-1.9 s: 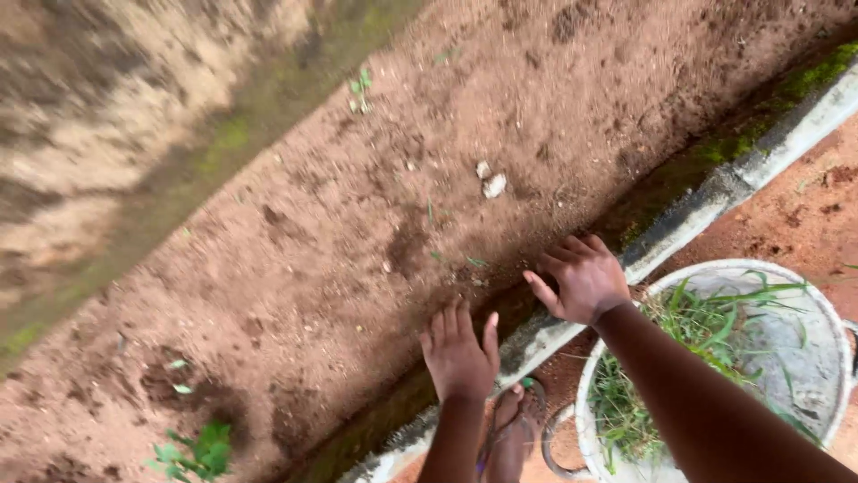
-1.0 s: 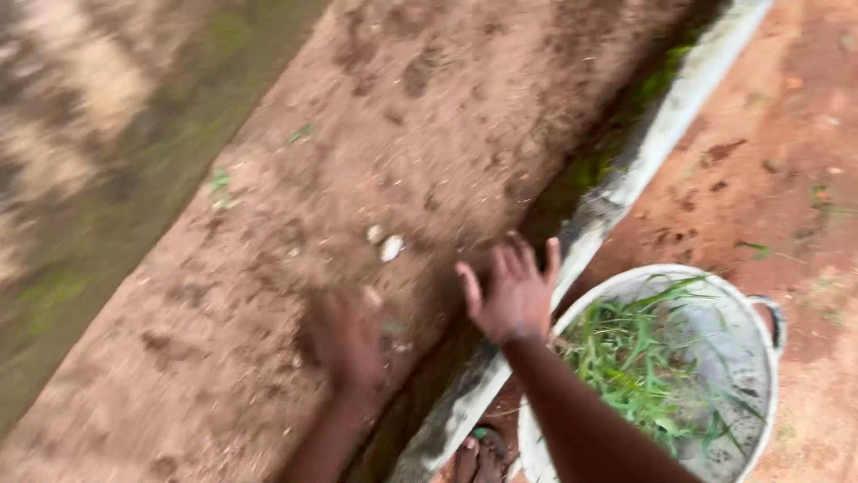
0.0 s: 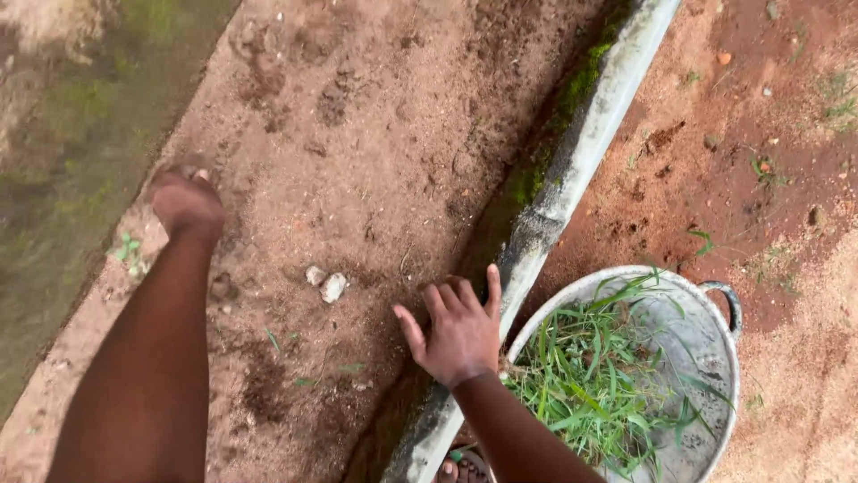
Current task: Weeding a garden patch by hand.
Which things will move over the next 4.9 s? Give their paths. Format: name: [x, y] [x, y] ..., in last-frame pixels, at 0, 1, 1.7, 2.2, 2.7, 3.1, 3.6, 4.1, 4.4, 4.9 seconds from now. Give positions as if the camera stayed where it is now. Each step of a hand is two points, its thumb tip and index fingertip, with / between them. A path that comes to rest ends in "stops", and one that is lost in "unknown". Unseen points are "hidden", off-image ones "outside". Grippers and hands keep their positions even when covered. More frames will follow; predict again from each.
small round-leaved weed: [130, 254] [154, 236] [178, 320] [356, 434] hidden hidden hidden hidden hidden hidden
left hand: [190, 175]/[189, 178] [180, 243]/[151, 249] [206, 303]/[205, 306] [368, 419]/[390, 433] unknown
right hand: [402, 305]/[429, 284] [403, 303]/[432, 293] [405, 297]/[438, 286] [415, 303]/[452, 285] [429, 302]/[467, 291] [440, 287]/[478, 271] [442, 287]/[476, 277] [441, 290]/[476, 286] [440, 291]/[474, 277] [438, 291]/[472, 286]

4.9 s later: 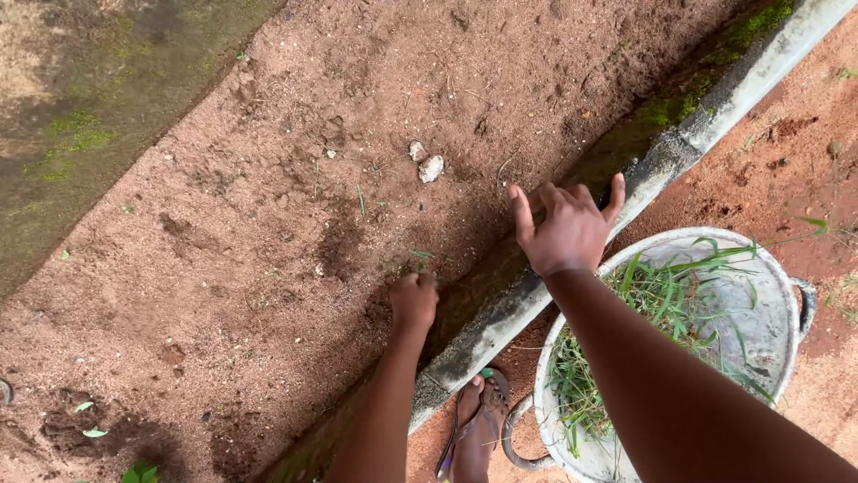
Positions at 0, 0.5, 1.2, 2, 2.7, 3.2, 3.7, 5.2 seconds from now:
left hand: [425, 272]/[430, 292] [426, 254]/[423, 261] [521, 336]/[521, 354] [449, 380]/[396, 346] outside outside outside outside
right hand: [517, 187]/[541, 196] [516, 187]/[539, 198] [507, 191]/[536, 192] [519, 187]/[551, 185] [613, 178]/[602, 188] [235, 452]/[234, 447] [192, 426]/[192, 422] [232, 420]/[228, 424]

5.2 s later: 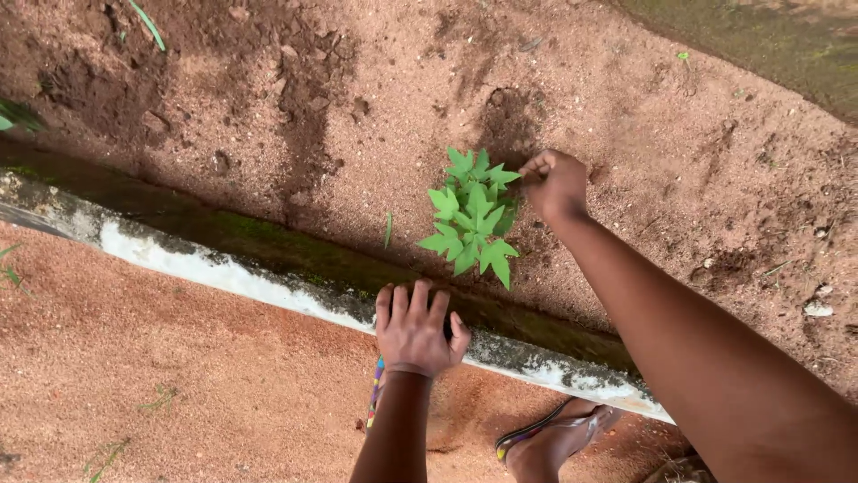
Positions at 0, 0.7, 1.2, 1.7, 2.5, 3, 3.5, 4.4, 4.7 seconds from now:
left hand: [457, 315]/[441, 296] [455, 314]/[439, 292] [454, 314]/[439, 294] [456, 314]/[442, 293] [466, 316]/[450, 289] [506, 345]/[467, 285] [507, 375]/[461, 284] [340, 413]/[363, 347] [53, 390]/[60, 327]
right hand: [526, 176]/[525, 175] [549, 166]/[545, 161] [523, 178]/[526, 176] [518, 176]/[520, 178] [662, 414]/[658, 423] outside outside outside [254, 448]/[333, 461]

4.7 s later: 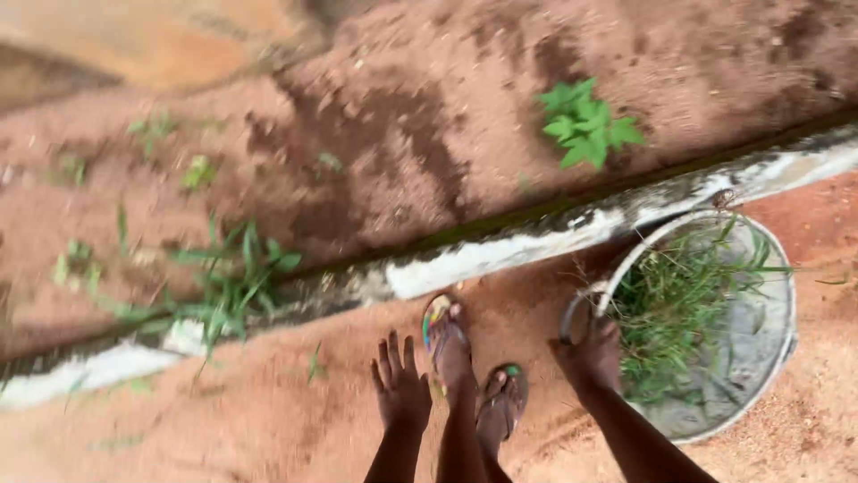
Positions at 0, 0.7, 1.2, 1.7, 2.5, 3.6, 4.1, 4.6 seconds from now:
white metal pot with two handles: [694, 326] [605, 335] stops
leafy clump of green grass: [228, 282] [228, 282] [228, 282] [219, 290] [244, 297] [229, 296] [234, 312] [326, 338]
left hand: [425, 371]/[408, 332] [363, 347]/[349, 318] [264, 266]/[255, 236] [251, 279]/[249, 276] [259, 299]/[258, 299] [231, 269]/[232, 280] [201, 278]/[219, 288] [263, 313]/[297, 318]
right hand: [552, 341]/[605, 315] [389, 292]/[409, 274] [333, 259]/[367, 240] [336, 256]/[374, 237] [337, 242]/[372, 229] [327, 250]/[367, 233] [336, 248]/[371, 233] [264, 319]/[282, 309]

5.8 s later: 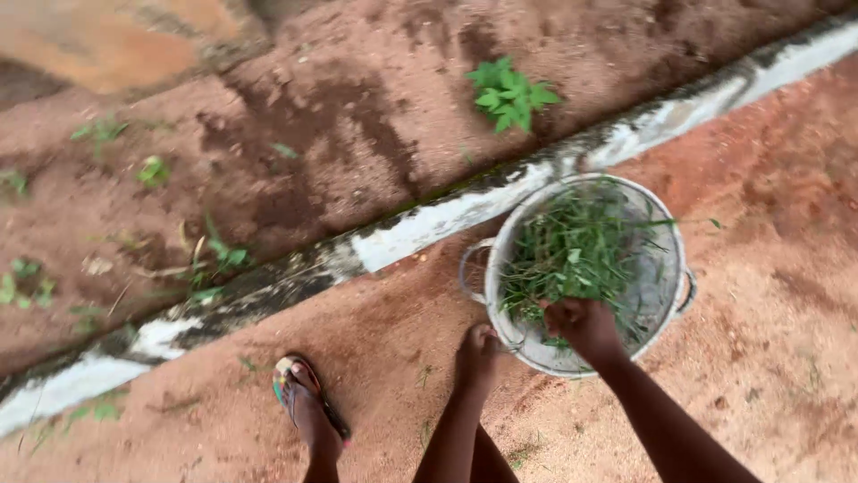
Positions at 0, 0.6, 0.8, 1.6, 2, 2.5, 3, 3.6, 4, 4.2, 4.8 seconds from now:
stringy grass weed with roots: [188, 268] [188, 268] [188, 268] [188, 268] [203, 254] [217, 254] [237, 261] [237, 261] [231, 263] [238, 257] [245, 236]
left hand: [492, 331]/[487, 326] [273, 312]/[277, 304] [271, 267]/[279, 258] [265, 252]/[258, 249] [237, 270]/[233, 271] [249, 253]/[235, 267] [187, 239]/[195, 252] [153, 335]/[190, 336] [157, 338]/[187, 341] [121, 322]/[155, 329] [143, 320]/[177, 331]
right hand: [546, 316]/[548, 315] [316, 241]/[335, 232] [301, 234]/[321, 225] [292, 223]/[312, 232] [292, 223]/[312, 230] [294, 224]/[314, 231] [295, 223]/[315, 224] [232, 249]/[248, 237] [213, 288]/[223, 269] [231, 275]/[227, 264] [242, 263]/[246, 253]

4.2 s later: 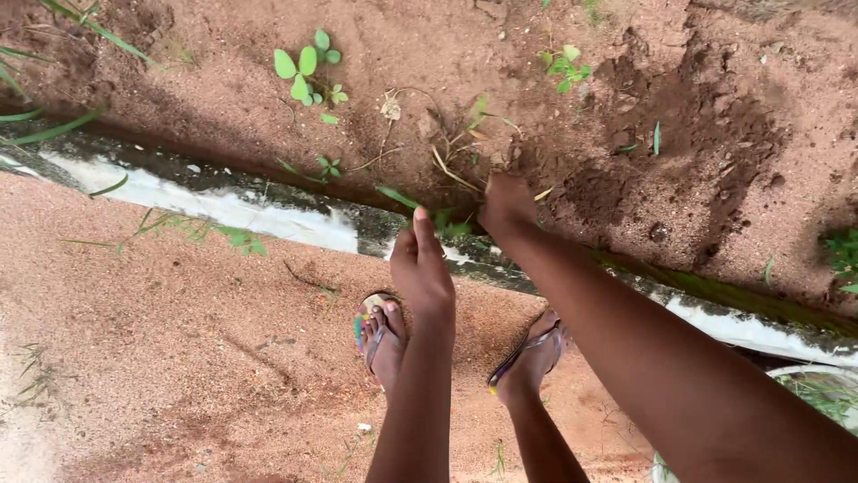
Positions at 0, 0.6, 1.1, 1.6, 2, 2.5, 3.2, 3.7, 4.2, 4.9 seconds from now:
stringy grass weed with roots: [476, 181] [490, 161] [485, 157] [464, 135] [452, 152] [463, 157] [574, 66] [568, 67] outside outside
left hand: [419, 214]/[439, 244] [430, 223]/[447, 257] [430, 216]/[448, 245] [437, 221]/[446, 252] [424, 222]/[436, 246] [428, 189]/[438, 225] [426, 159]/[413, 162] [432, 154]/[413, 168] [431, 160]/[413, 178] [420, 157]/[407, 182]
right hand: [486, 211]/[490, 195] [495, 201]/[504, 193] [490, 206]/[497, 209] [476, 169]/[474, 178] [461, 191]/[461, 199] [471, 204]/[469, 208] [587, 24]/[587, 31] [547, 56]/[577, 27] outside outside

